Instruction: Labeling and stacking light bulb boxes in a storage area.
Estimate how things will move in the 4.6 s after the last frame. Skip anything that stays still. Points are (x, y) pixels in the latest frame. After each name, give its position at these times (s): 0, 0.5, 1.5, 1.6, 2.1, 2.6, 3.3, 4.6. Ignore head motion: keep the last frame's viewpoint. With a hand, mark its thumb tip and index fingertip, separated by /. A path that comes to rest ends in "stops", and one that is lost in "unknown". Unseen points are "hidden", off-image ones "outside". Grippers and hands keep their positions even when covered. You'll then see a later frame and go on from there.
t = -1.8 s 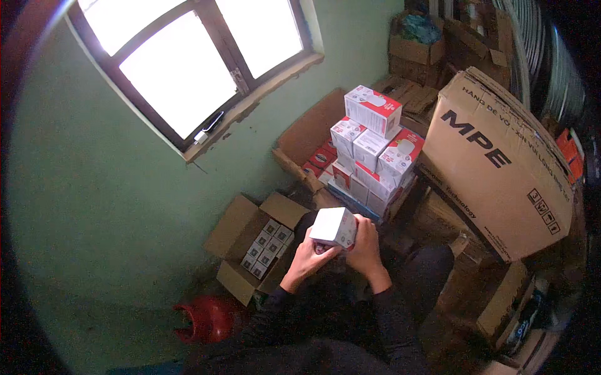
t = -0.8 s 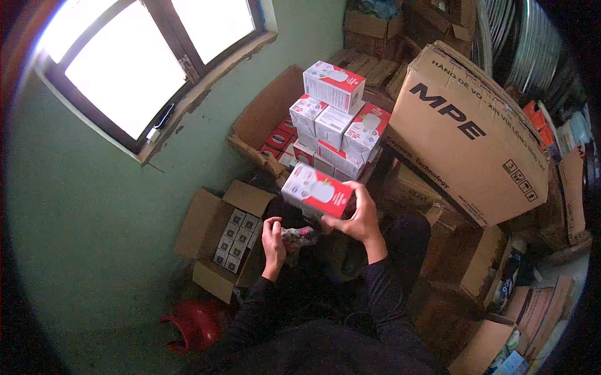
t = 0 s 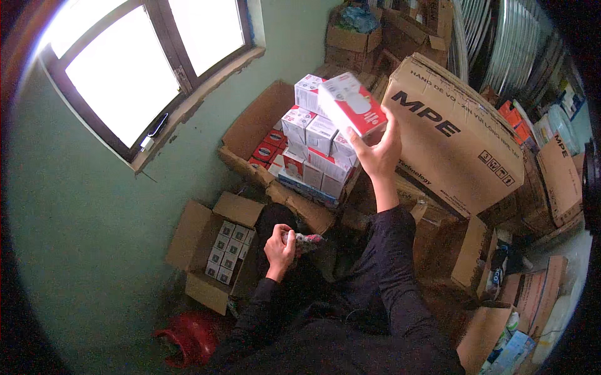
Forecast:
red and white light bulb box: (352, 107) (366, 114) (358, 117) stops
red and white light bulb box: hidden hidden hidden hidden hidden (255, 258) (255, 258) (233, 234)
crumpled gray and pink cloth: (305, 242) (303, 243) (304, 243) (299, 242) (336, 237) (352, 240) (345, 237) (330, 229)
left hand: (292, 230)/(287, 228) (287, 232)/(285, 232) (287, 232)/(285, 233) (282, 231)/(283, 232) (255, 235)/(254, 233) (258, 265)/(251, 261) (258, 254)/(252, 267) (225, 257)/(226, 256)
right hand: (349, 130)/(383, 107) (350, 128)/(380, 120) (348, 138)/(370, 127) (334, 164)/(352, 150) (329, 229)/(327, 228) (345, 235)/(349, 230) (338, 237)/(342, 229) (322, 228)/(322, 223)

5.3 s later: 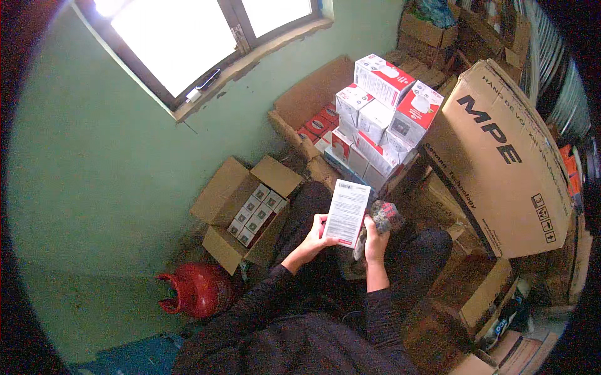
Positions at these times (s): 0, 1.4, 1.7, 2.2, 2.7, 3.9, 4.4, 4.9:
red and white light bulb box: (346, 214) (334, 220) (328, 214) (335, 223) (333, 233) (365, 212) (356, 225) (369, 223)
crumpled gray and pink cloth: (383, 218) (321, 231) (314, 245) (353, 203) (385, 217) (351, 221) (340, 216) (349, 222)
left hand: (338, 240)/(333, 213) (316, 207)/(336, 213) (312, 207)/(332, 212) (321, 207)/(336, 215) (315, 215)/(336, 221) (355, 233)/(365, 211) (348, 228)/(357, 211) (348, 225)/(355, 208)
right hand: (367, 216)/(371, 208) (316, 237)/(317, 219) (313, 241)/(312, 225) (338, 209)/(342, 197) (387, 216)/(382, 214) (374, 217)/(355, 208) (375, 220)/(356, 216) (376, 226)/(362, 217)

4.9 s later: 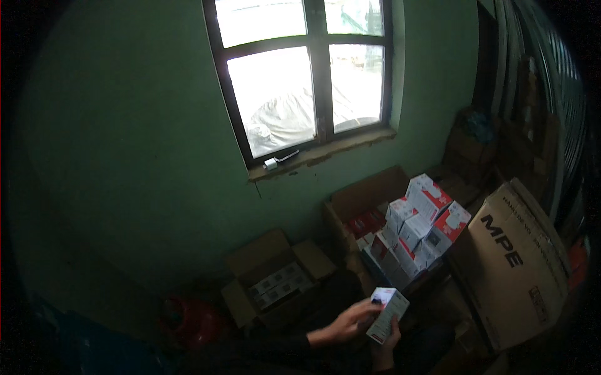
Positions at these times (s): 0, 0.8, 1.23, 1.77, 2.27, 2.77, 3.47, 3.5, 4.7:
red and white light bulb box: (387, 314) (363, 315) (383, 312) (388, 317) (375, 324) (375, 326) (382, 312) (383, 310) (376, 245)
crumpled gray and pink cloth: (374, 307) (372, 311) (372, 312) (371, 316) (372, 303) (366, 290) (398, 319) (396, 320) (369, 314)
left hand: (373, 310)/(382, 298) (351, 289)/(364, 292) (374, 312)/(376, 309) (377, 322)/(379, 316) (379, 320)/(379, 311) (372, 290)/(374, 284) (375, 313)/(373, 297) (377, 321)/(371, 296) (370, 243)/(372, 224)
right hand: (393, 317)/(383, 309) (374, 315)/(379, 305) (390, 312)/(379, 305) (397, 321)/(390, 312) (388, 318)/(382, 312) (387, 329)/(382, 315) (375, 314)/(391, 309) (376, 314)/(393, 310) (369, 314)/(373, 309)

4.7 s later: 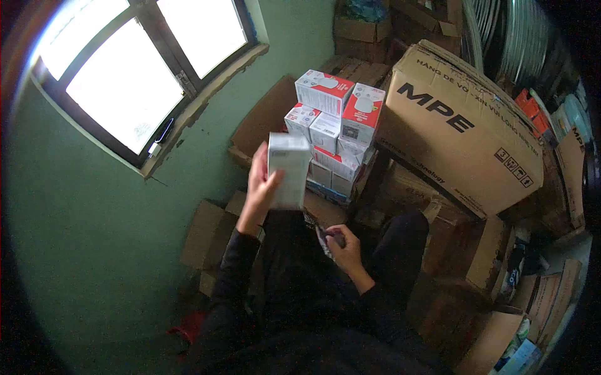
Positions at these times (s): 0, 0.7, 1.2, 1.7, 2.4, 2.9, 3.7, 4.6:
red and white light bulb box: (287, 172) (312, 115) (310, 111) (315, 112) stops
red and white light bulb box: hidden hidden hidden hidden (279, 243) (279, 248) (250, 228) (294, 232)
crumpled gray and pink cloth: (328, 239) (317, 241) (316, 242) (331, 242) (356, 251) (347, 251) (325, 202) (296, 249)
left hand: (281, 171)/(276, 149) (305, 129)/(320, 98) (303, 120)/(277, 101) (254, 194)/(250, 191) (279, 248)/(277, 251) (277, 247)/(275, 251) (228, 241)/(227, 230) (268, 217)/(290, 213)
right hand: (328, 239)/(330, 232) (314, 244)/(316, 237) (312, 243)/(314, 235) (328, 244)/(330, 237) (349, 254)/(350, 248) (341, 253)/(344, 246) (330, 195)/(326, 184) (297, 257)/(289, 241)

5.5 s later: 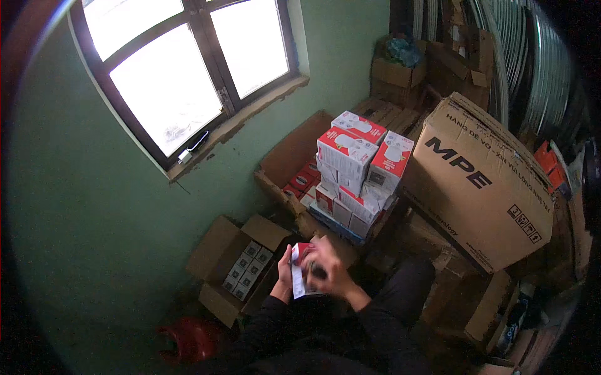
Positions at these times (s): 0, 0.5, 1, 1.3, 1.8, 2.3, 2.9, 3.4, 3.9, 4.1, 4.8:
red and white light bulb box: (305, 269) (308, 267) (310, 273) (310, 272) (312, 269) (305, 265) (313, 296) (314, 276) (331, 265) (343, 266) (342, 266)
crumpled gray and pink cloth: (315, 271) (312, 284) (316, 256) (320, 254) (303, 295) (303, 291) (316, 256) (302, 235) (327, 263) (328, 281) (332, 274)
left hand: (288, 244)/(307, 245) (286, 245)/(306, 247) (282, 246)/(304, 243) (284, 246)/(305, 243) (286, 244)/(306, 241) (280, 245)/(302, 240) (300, 258)/(312, 258) (300, 238)/(307, 241) (326, 271)/(325, 251) (333, 281)/(330, 265) (336, 274)/(335, 260)
right hand: (308, 276)/(309, 264) (307, 289)/(304, 276) (315, 276)/(314, 264) (317, 274)/(315, 259) (302, 302)/(294, 288) (303, 295)/(301, 277) (332, 247)/(322, 245) (327, 253)/(320, 244) (355, 243)/(339, 237) (362, 248)/(351, 239) (366, 250)/(352, 242)

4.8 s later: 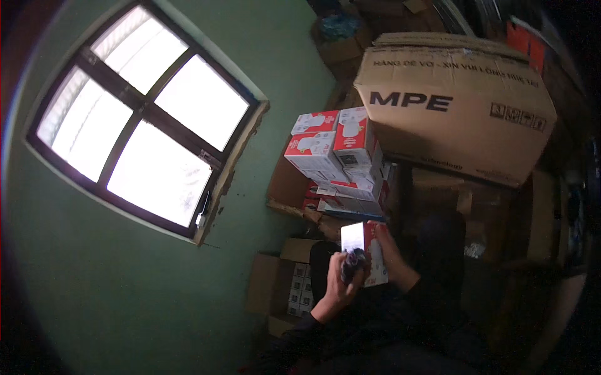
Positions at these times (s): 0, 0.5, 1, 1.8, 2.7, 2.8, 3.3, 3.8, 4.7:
red and white light bulb box: (364, 252) (361, 262) (361, 259) (362, 255) (356, 278) (355, 277) (354, 277) (358, 277) (360, 265)
crumpled gray and pink cloth: (352, 264) (331, 248) (343, 259) (361, 274) (317, 226) (329, 229) (340, 242) (361, 237) (357, 249)
left hand: (356, 263)/(349, 251) (347, 254)/(343, 248) (349, 262)/(345, 251) (366, 272)/(350, 258) (322, 227)/(323, 222) (332, 235)/(336, 232) (330, 254)/(353, 254) (337, 264)/(357, 259) (338, 258)/(356, 253)
right hand: (378, 228)/(366, 226) (372, 231)/(363, 228) (370, 229)/(363, 228) (377, 228)/(368, 226) (359, 248)/(344, 245) (358, 249)/(342, 243) (357, 246)/(344, 248) (356, 248)/(361, 232) (352, 259)/(359, 236)

